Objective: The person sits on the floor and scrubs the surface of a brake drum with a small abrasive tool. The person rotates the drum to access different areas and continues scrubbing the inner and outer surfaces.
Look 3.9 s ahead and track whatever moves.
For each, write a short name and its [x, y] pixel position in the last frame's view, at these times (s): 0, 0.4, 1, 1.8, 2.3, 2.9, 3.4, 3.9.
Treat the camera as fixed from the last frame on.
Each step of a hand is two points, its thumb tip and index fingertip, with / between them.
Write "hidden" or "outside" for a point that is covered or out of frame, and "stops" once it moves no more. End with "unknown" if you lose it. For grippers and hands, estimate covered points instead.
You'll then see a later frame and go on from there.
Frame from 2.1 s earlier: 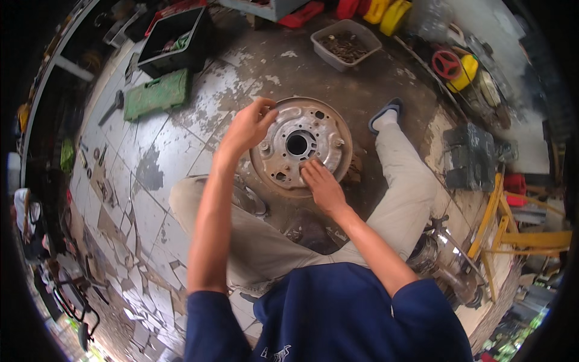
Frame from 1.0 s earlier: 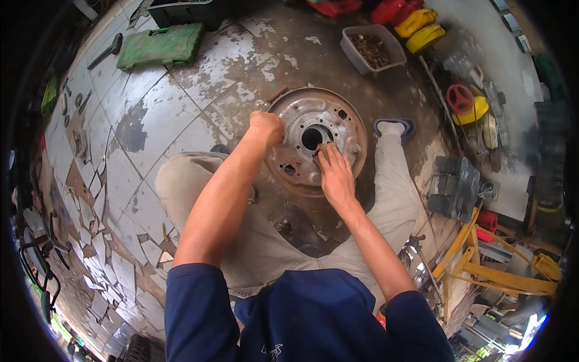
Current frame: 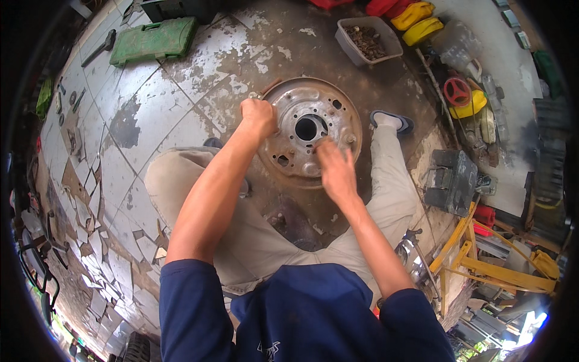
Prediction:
brown sandpaper piece: [324, 145] [308, 154] [315, 151] [320, 142] [318, 142] [327, 138] [305, 167] [319, 164]
left hand: [273, 130]/[266, 119] [276, 132]/[263, 120] [276, 130]/[266, 121] [274, 130]/[269, 121] [276, 131]/[265, 121] [276, 129]/[270, 121] [277, 130]/[266, 121] [321, 162]/[325, 138]
right hand: [323, 169]/[318, 150] [320, 171]/[313, 153] [325, 171]/[315, 155] [325, 164]/[321, 149] [321, 162]/[322, 145] [330, 158]/[330, 140] [309, 179]/[306, 166] [330, 170]/[321, 165]

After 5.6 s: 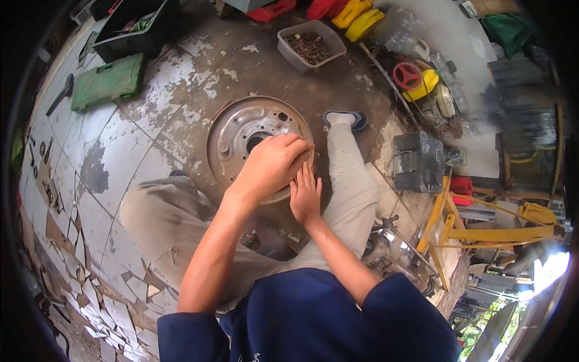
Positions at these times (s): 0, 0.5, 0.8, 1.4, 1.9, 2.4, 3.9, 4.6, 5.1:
brown sandpaper piece: [305, 165] [317, 148] [318, 143] [316, 148] [319, 143] [311, 144] [308, 151] stops
left hand: [303, 156]/[308, 145] [287, 116]/[292, 104] [287, 117]/[292, 108] [293, 123]/[299, 111] [293, 120]/[298, 109] [294, 123]/[298, 111] [281, 168]/[277, 153] [278, 168]/[276, 149] [250, 118]/[242, 110]
right hand: [294, 178]/[301, 161] [298, 164]/[309, 148] [300, 166]/[311, 147] [303, 174]/[310, 152] [322, 151]/[318, 146] [294, 166]/[311, 145] [296, 168]/[303, 159] [294, 168]/[307, 149] [289, 170]/[305, 149]

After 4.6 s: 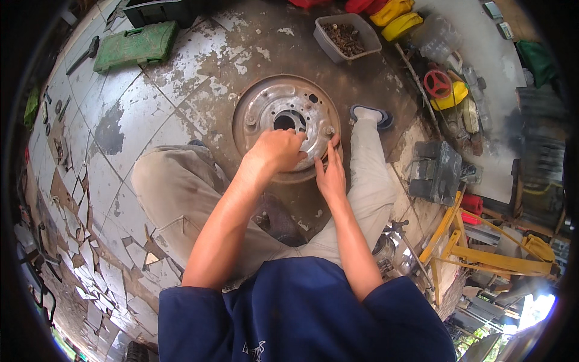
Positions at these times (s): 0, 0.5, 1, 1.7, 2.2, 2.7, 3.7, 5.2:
brown sandpaper piece: [333, 142] [333, 140] [332, 144] [327, 143] [312, 140] [289, 153] [290, 154] [277, 149]
left hand: [302, 155]/[302, 136] [283, 100]/[275, 91] [268, 75]/[267, 68] [270, 146]/[265, 136] [258, 151]/[258, 144] [259, 148]/[261, 141] [234, 133]/[238, 132] [239, 135]/[232, 131]
right hand: [316, 158]/[332, 141] [311, 160]/[330, 140] [314, 164]/[326, 146] [317, 162]/[320, 149] [316, 158]/[323, 140] [292, 167]/[295, 156] [295, 169]/[287, 152] [275, 168]/[275, 148]

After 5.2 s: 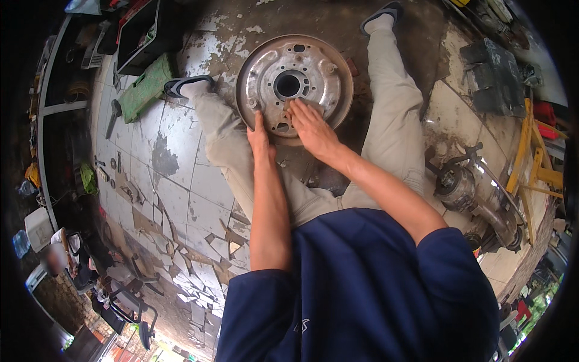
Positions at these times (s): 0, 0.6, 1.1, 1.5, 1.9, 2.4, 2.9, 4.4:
brown sandpaper piece: [295, 107] [300, 105] [308, 106] [312, 95] [304, 101] [309, 94] [307, 90] [303, 97]
right hand: [301, 125]/[293, 106] [308, 124]/[297, 106] [301, 128]/[292, 110] [297, 130]/[297, 103] [293, 138]/[294, 110] [294, 129]/[301, 100] [291, 123]/[303, 89] [297, 139]/[294, 111]

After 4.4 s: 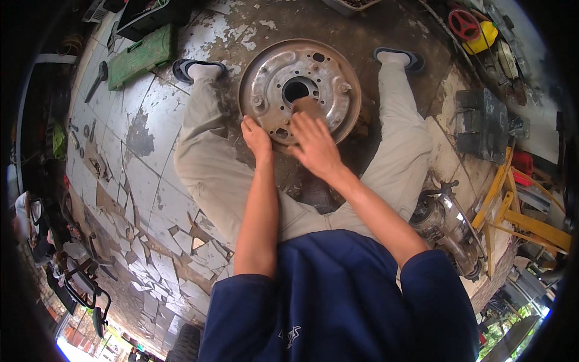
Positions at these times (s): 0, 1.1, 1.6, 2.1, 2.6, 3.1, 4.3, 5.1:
brown sandpaper piece: [307, 109] [303, 114] [310, 107] [307, 108] [308, 108] [309, 114] [308, 119] [303, 123]
left hand: [245, 115]/[250, 117] [244, 116]/[245, 120] [310, 161]/[314, 145] [320, 184]/[318, 161] [324, 185]/[320, 158] [325, 185]/[325, 159] [333, 181]/[329, 157] [328, 187]/[327, 159]
right hand: [291, 149]/[294, 121] [294, 150]/[296, 124] [313, 133]/[307, 107] [303, 147]/[301, 112] [304, 137]/[301, 110] [316, 142]/[305, 120] [320, 141]/[312, 123] [323, 134]/[313, 120]

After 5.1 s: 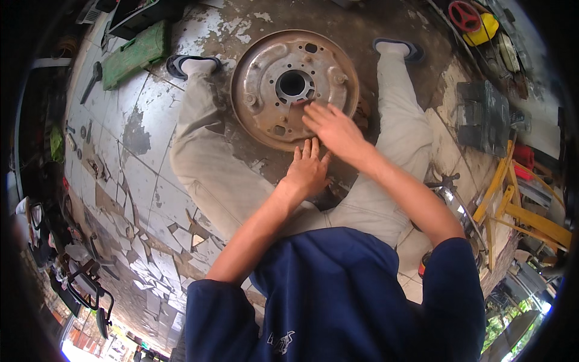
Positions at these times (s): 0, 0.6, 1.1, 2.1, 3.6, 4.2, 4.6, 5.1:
brown sandpaper piece: [300, 115] [304, 110] [318, 91] [302, 117] [296, 131] [296, 128] [301, 115] [297, 108]
left hand: [326, 181]/[325, 152] [328, 177]/[326, 149] [327, 176]/[327, 150] [245, 94]/[237, 102] [244, 95]/[232, 106] [244, 95]/[232, 105] [240, 96]/[230, 106] [237, 94]/[232, 103]
right hand: [321, 127]/[310, 112] [324, 131]/[309, 115] [333, 113]/[321, 96] [317, 139]/[303, 125] [307, 155]/[297, 140] [303, 152]/[293, 138] [309, 143]/[304, 125] [299, 132]/[293, 112]

